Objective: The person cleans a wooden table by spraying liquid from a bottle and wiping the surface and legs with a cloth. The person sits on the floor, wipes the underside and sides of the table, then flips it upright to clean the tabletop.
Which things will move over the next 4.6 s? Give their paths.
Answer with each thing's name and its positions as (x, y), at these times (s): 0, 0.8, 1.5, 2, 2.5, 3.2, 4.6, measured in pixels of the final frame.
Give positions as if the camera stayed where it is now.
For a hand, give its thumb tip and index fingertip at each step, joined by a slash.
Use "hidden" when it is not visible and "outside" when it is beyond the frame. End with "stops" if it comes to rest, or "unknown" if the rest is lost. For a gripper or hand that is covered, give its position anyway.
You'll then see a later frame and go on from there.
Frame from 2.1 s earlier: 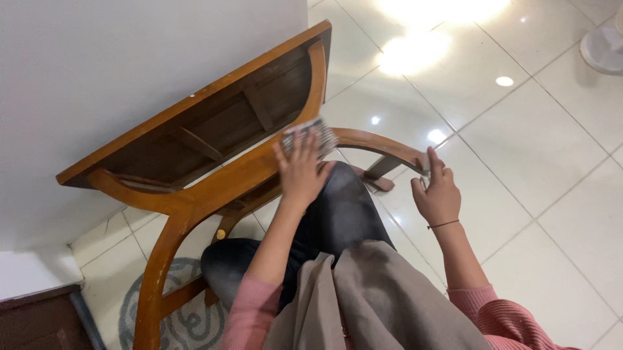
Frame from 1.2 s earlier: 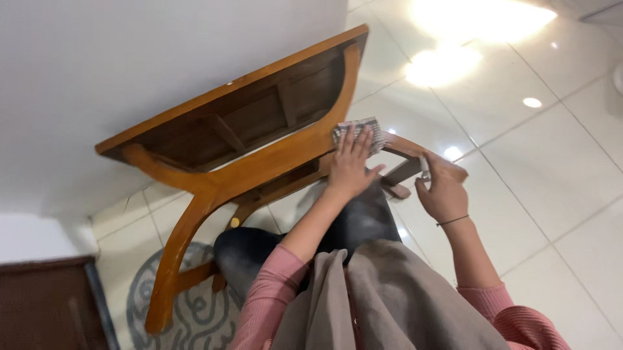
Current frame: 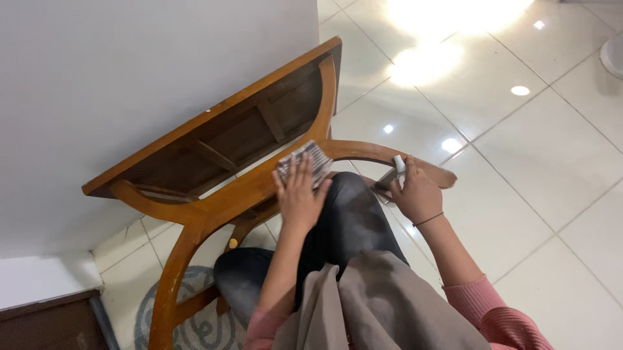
striped cloth: (305, 163) (237, 192) (189, 219) (311, 159) (224, 186) (197, 215) (214, 216)
small clear spray bottle: (400, 173) (395, 169) (394, 170) (394, 167) (394, 168) (390, 162) (383, 166)
left hand: (327, 179)/(304, 156) (272, 201)/(238, 185) (224, 207)/(186, 208) (346, 180)/(314, 154) (267, 179)/(226, 170) (221, 213)/(199, 204) (255, 218)/(215, 207)
right hand: (394, 181)/(412, 156) (389, 175)/(410, 150) (385, 176)/(407, 149) (386, 173)/(407, 146) (385, 175)/(410, 148) (383, 172)/(405, 145) (376, 178)/(394, 144)

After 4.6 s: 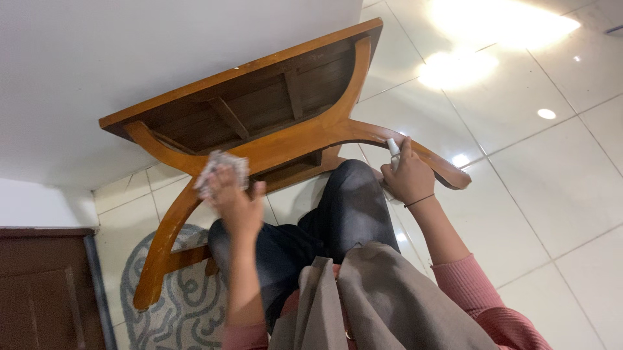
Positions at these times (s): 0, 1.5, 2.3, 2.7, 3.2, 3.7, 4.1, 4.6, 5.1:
striped cloth: (222, 174) (303, 155) (196, 204) (199, 200) (184, 192) (350, 143) (249, 151) (372, 140) (202, 166)
small clear spray bottle: (395, 157) (358, 159) (363, 132) (427, 171) (447, 169) (446, 168) (446, 167) (443, 166) (440, 172)
left hand: (261, 183)/(224, 165) (327, 180)/(310, 153) (234, 201)/(196, 197) (241, 187)/(206, 177) (201, 191)/(191, 182) (368, 161)/(363, 133) (269, 157)/(248, 138) (383, 159)/(381, 126) (231, 165)/(205, 149)
right hand: (386, 167)/(411, 137) (349, 159)/(355, 113) (353, 125)/(355, 113) (418, 164)/(421, 149) (446, 146)/(437, 133) (445, 145)/(434, 133) (444, 145)/(434, 132) (441, 147)/(434, 130) (437, 151)/(425, 137)

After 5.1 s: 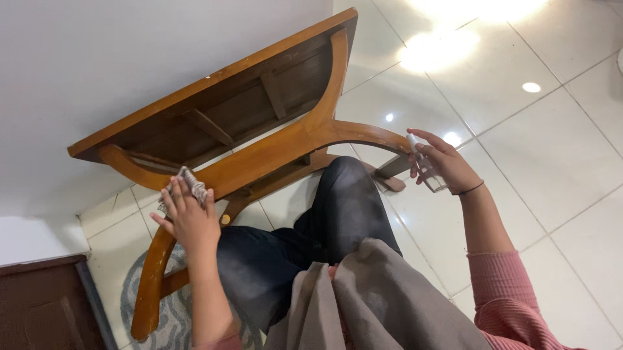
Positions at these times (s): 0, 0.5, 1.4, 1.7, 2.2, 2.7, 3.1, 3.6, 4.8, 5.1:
striped cloth: (183, 192) (369, 139) (316, 145) (203, 181) (312, 154) (284, 167) (287, 150) (301, 140) (173, 212) (240, 168)
small clear spray bottle: (425, 165) (406, 167) (409, 167) (411, 167) (410, 165) (410, 164) (412, 163) (411, 166) (430, 148) (425, 144)
left hand: (213, 187)/(183, 174) (384, 161)/(384, 128) (332, 160)/(324, 134) (221, 183)/(199, 168) (333, 168)/(313, 141) (304, 188)/(283, 164) (305, 158)/(273, 138) (321, 149)/(285, 129) (188, 215)/(156, 209) (266, 176)/(227, 158)
right hand: (419, 145)/(406, 131) (395, 150)/(390, 135) (398, 147)/(390, 134) (400, 148)/(392, 135) (401, 145)/(392, 132) (401, 145)/(393, 133) (401, 144)/(391, 132) (402, 147)/(394, 134) (432, 122)/(416, 107) (429, 119)/(414, 104)

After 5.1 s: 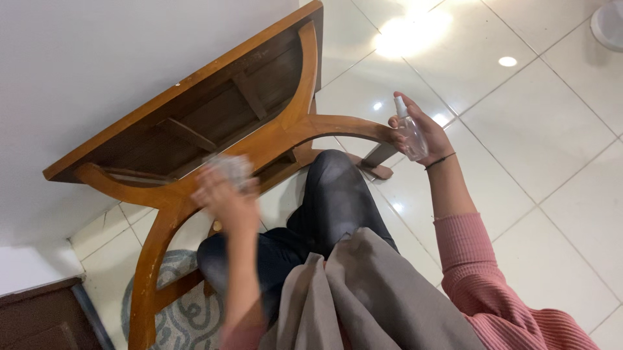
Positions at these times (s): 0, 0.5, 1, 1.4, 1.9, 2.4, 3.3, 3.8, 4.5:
striped cloth: (227, 172) (266, 154) (233, 159) (299, 134) (273, 135) (352, 124) (415, 146) (215, 190) (195, 178)
small clear spray bottle: (410, 132) (410, 128) (410, 132) (414, 132) (429, 129) (446, 151) (447, 166) (446, 163) (435, 162)
left hand: (254, 178)/(213, 163) (279, 164)/(248, 148) (261, 158)/(217, 147) (315, 147)/(287, 122) (302, 143)/(255, 127) (361, 139)/(344, 112) (416, 169)/(421, 130) (218, 203)/(195, 186) (241, 169)/(183, 164)
right hand: (411, 107)/(396, 93) (411, 104)/(397, 89) (411, 107)/(398, 91) (415, 107)/(399, 94) (438, 100)/(427, 82) (446, 135)/(458, 109) (453, 146)/(470, 132) (452, 146)/(461, 137) (440, 146)/(443, 137)

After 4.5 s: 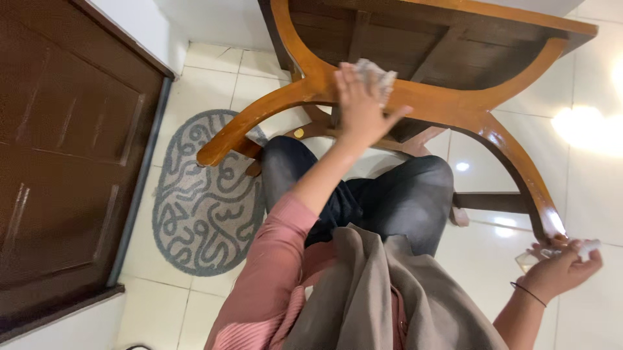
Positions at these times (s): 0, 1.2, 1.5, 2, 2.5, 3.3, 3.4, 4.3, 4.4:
striped cloth: (370, 83) (329, 86) (261, 108) (221, 134) (302, 102) (296, 89) (316, 85) (308, 86) (315, 88)
small clear spray bottle: (551, 255) (446, 184) (452, 189) (329, 108) (331, 96) (337, 95) (346, 97) (439, 139) (422, 132)
left hand: (412, 108)/(372, 64) (370, 110)/(343, 75) (273, 124)/(262, 95) (244, 135)/(215, 121) (330, 123)/(311, 88) (321, 100)/(299, 73) (338, 103)/(320, 70) (315, 92)/(298, 76) (329, 93)/(310, 73)
right hand: (575, 247)/(585, 242) (443, 171)/(457, 150) (449, 172)/(462, 151) (318, 95)/(317, 84) (321, 77)/(315, 63) (327, 78)/(323, 57) (339, 80)/(335, 58) (436, 124)/(448, 103) (419, 121)/(430, 99)

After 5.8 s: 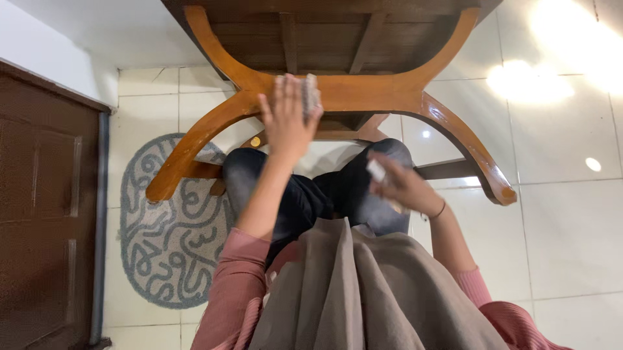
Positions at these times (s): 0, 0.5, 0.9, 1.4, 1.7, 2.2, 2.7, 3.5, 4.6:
striped cloth: (300, 97) (375, 107) (268, 92) (242, 103) (263, 93) (388, 107) (254, 66) (243, 75) (216, 41)
small clear spray bottle: (387, 187) (406, 117) (409, 114) (394, 116) (441, 120) (461, 119) (455, 121) (453, 123) (450, 124)
left hand: (318, 109)/(295, 82) (383, 130)/(383, 93) (279, 92)/(254, 71) (250, 107)/(226, 87) (283, 98)/(248, 82) (396, 132)/(387, 94) (262, 60)/(232, 39) (251, 83)/(224, 62) (240, 50)/(196, 20)
right hand: (375, 191)/(373, 157) (404, 95)/(405, 75) (411, 90)/(413, 72) (404, 87)/(397, 80) (461, 94)/(450, 80) (478, 93)/(471, 74) (475, 95)/(465, 79) (474, 95)/(462, 84) (470, 96)/(456, 82)

